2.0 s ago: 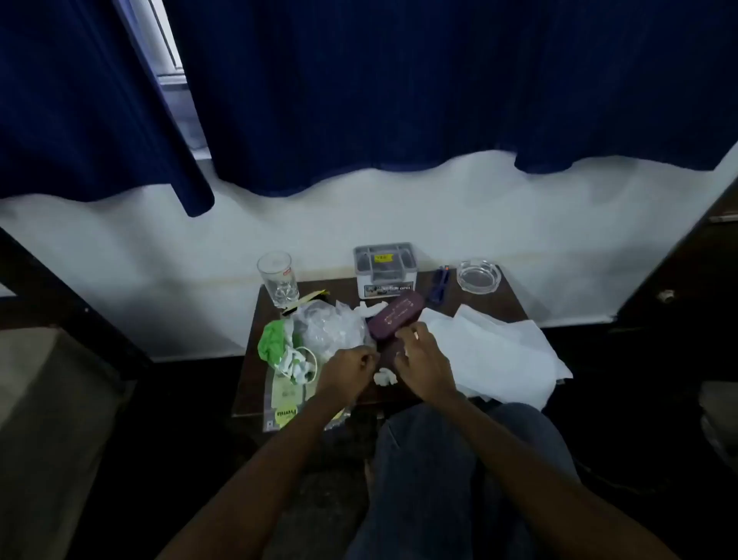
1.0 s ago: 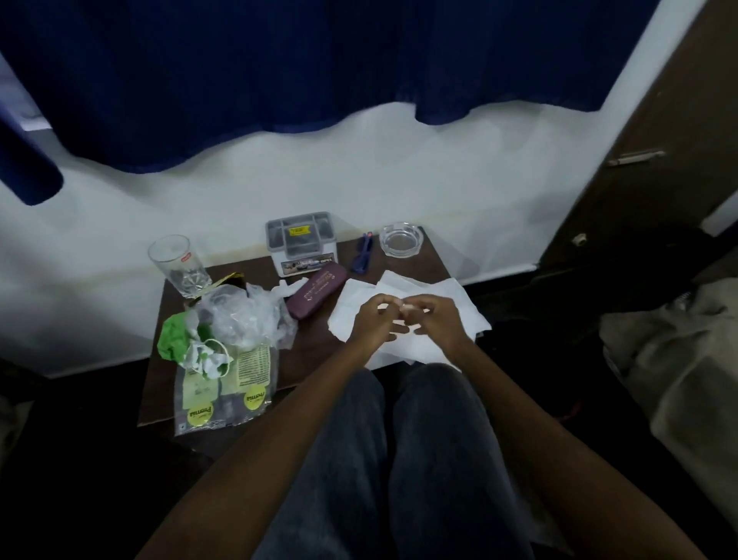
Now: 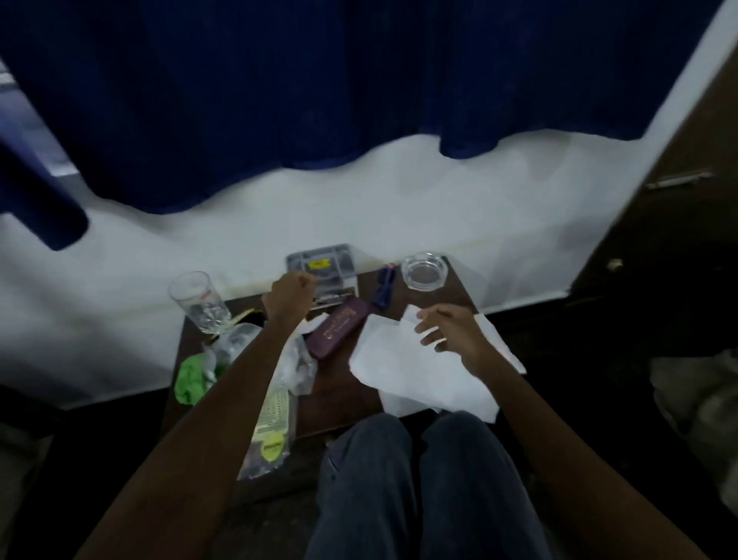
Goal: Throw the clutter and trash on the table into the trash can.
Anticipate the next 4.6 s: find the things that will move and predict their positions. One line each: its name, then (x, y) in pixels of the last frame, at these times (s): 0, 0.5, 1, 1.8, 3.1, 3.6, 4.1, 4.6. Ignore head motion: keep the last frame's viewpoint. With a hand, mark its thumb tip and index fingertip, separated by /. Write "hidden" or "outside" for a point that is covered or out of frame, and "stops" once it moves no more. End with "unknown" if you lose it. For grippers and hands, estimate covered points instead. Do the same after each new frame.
torn white tissue piece: (314, 322) (321, 319) (380, 308) (582, 403) hidden hidden hidden (559, 436)
crumpled green and white mask: (194, 376) (194, 376) (194, 376) (194, 376) (207, 391) (170, 362) (362, 307) (582, 354)
left hand: (310, 283)/(315, 286) (305, 321)/(303, 332) (373, 308)/(377, 301) (427, 329)/(434, 335) (200, 404)/(191, 375) (150, 374)/(129, 360) (350, 315)/(343, 299) (486, 330)/(488, 325)
right hand: (429, 317)/(419, 319) (387, 336)/(380, 342) (393, 315)/(389, 298) (601, 378)/(586, 371) (304, 377)/(293, 380) (294, 368)/(283, 371) (384, 322)/(379, 301) (604, 358)/(595, 348)

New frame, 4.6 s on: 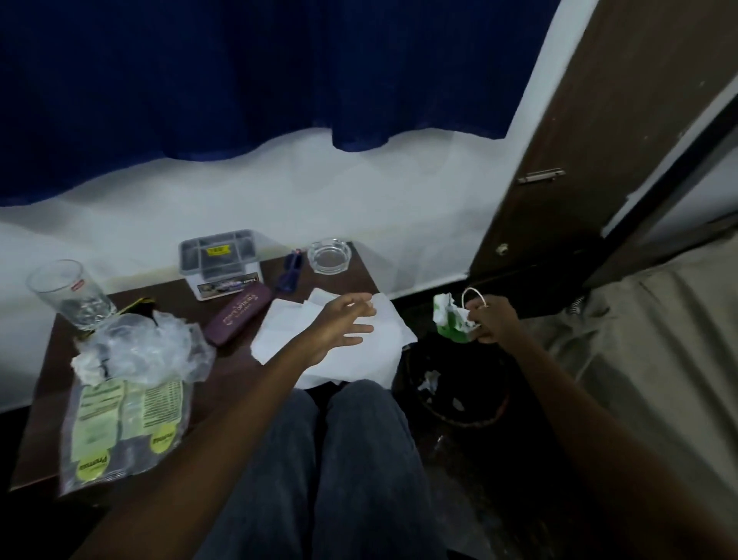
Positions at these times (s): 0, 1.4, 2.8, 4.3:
crumpled clear plastic bag: (152, 349) (158, 350) (413, 290) (445, 383)
left hand: (368, 300)/(374, 297) (164, 368)/(160, 344) (374, 272)/(376, 267) (118, 356)/(113, 338)
right hand: (470, 319)/(464, 311) (226, 358)/(227, 359) (433, 285)/(430, 273) (278, 312)/(266, 320)

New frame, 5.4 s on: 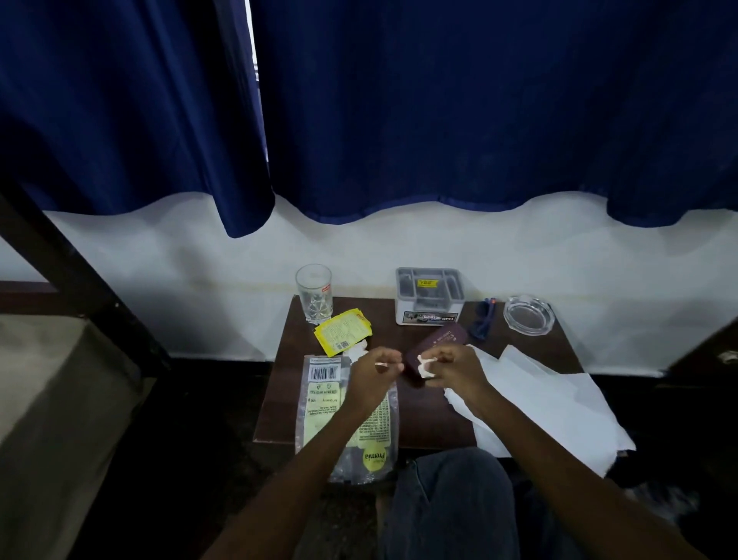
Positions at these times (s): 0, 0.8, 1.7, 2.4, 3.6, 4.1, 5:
crumpled white tissue ball: (426, 366) (452, 379) (631, 406) hidden hidden hidden hidden
white tissue scrap: (355, 351) (375, 362) (635, 405) hidden hidden hidden hidden
yellow spice sachet: (343, 331) (343, 331) (343, 331) (343, 331) (369, 312) (489, 316) (658, 481)
left hand: (399, 368)/(401, 358) (362, 368)/(366, 362) (556, 377)/(568, 377) (511, 369)/(526, 370) (362, 348)/(363, 324) (471, 347)/(471, 323) (629, 410)/(640, 408)
right hand: (425, 369)/(422, 361) (454, 375)/(450, 369) (652, 410)/(651, 404) (678, 428)/(670, 429) (485, 347)/(476, 349) (534, 340)/(524, 338) outside/(727, 493)

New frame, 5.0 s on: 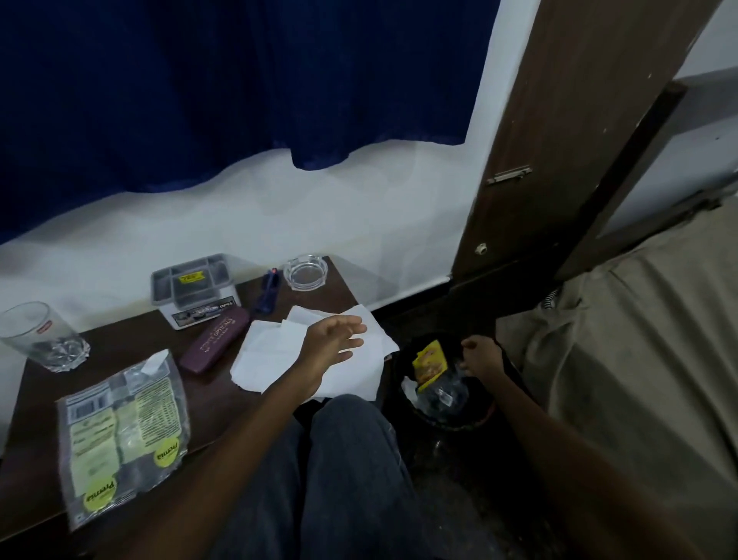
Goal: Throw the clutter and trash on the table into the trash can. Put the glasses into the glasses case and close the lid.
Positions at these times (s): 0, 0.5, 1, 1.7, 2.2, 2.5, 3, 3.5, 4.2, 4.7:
yellow spice sachet: (430, 364) (425, 403) stops
clear packet with yellow-green labels: (125, 435) (125, 435) (137, 429) (145, 417) (203, 366) (344, 293) (460, 361) (426, 374) stops
maroon glasses case: (214, 339) (214, 339) (214, 339) (214, 339) (214, 339) (214, 339) (214, 339) (214, 339) (214, 338) (198, 347)
left hand: (350, 327)/(360, 321) (206, 355)/(218, 344) (93, 462)/(86, 450) (86, 436)/(103, 429) (116, 355)/(144, 355) (245, 320)/(260, 316) (354, 331)/(364, 328) (304, 338)/(316, 335) (207, 369)/(182, 351) (196, 370)/(180, 370)
right hand: (467, 355)/(459, 351) (364, 317)/(360, 321) (217, 379)/(206, 387) (215, 389)/(205, 398) (243, 336)/(233, 322) (393, 287)/(389, 281) (474, 342)/(477, 346) (428, 330)/(423, 332) (300, 322)/(291, 326) (245, 358)/(230, 364)

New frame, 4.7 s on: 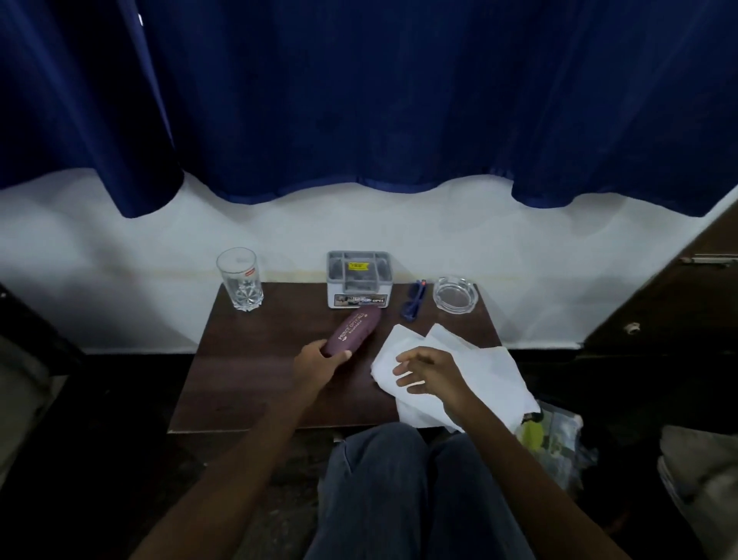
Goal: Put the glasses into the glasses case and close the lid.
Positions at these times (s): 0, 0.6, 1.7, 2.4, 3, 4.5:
maroon glasses case: (352, 331) (338, 389) (346, 401) (343, 391) (333, 394) (317, 373)
left hand: (352, 354)/(332, 346) (306, 415)/(310, 397) (324, 414)/(312, 411) (316, 395)/(311, 381) (275, 381)/(294, 398) (401, 314)/(407, 313)
right hand: (409, 363)/(397, 364) (368, 393)/(357, 388) (353, 399)/(363, 397) (375, 389)/(381, 386) (376, 398)/(368, 388) (446, 337)/(438, 334)

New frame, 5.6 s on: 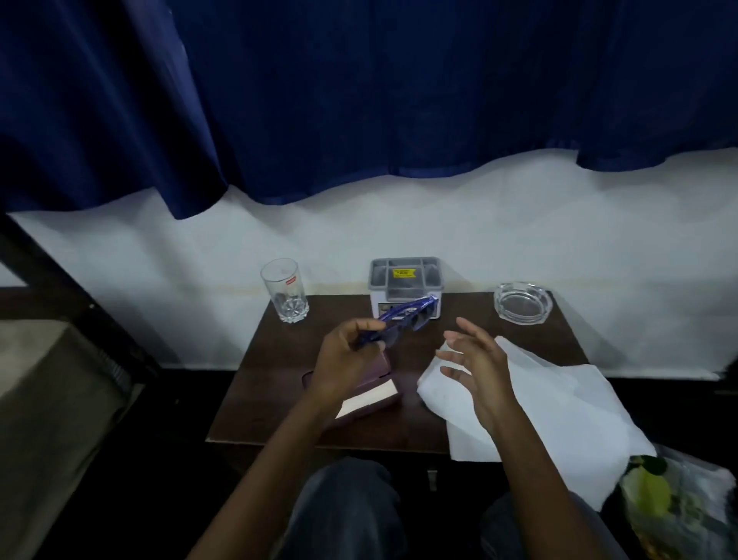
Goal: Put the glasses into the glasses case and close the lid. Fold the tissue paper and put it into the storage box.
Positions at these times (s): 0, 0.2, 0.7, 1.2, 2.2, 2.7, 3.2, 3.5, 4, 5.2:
maroon glasses case: (360, 390) (360, 390) (360, 390) (360, 390) (353, 374) (360, 364) (360, 352) (397, 319) (402, 328) (404, 331)
blue sunglasses: (399, 321) (363, 357) (355, 387) (357, 399) (355, 384) hidden hidden hidden hidden hidden
white tissue paper sheets: (540, 416) (540, 416) (540, 416) (540, 416) (540, 416) (540, 416) (540, 416) (540, 416) (540, 416) (519, 414)
left hand: (377, 351)/(384, 332) (339, 371)/(337, 356) (331, 391)/(326, 382) (337, 411)/(334, 397) (297, 354)/(310, 364) (321, 373)/(316, 361) (321, 359)/(311, 351) (361, 327)/(352, 316) (374, 337)/(367, 317) (423, 408)/(425, 392)
right hand: (451, 340)/(453, 319) (405, 345)/(403, 328) (391, 366)/(385, 363) (391, 379)/(387, 378) (404, 348)/(396, 352) (400, 349)/(407, 333) (404, 343)/(413, 339) (436, 320)/(441, 311) (436, 337)/(437, 315) (497, 361)/(488, 355)

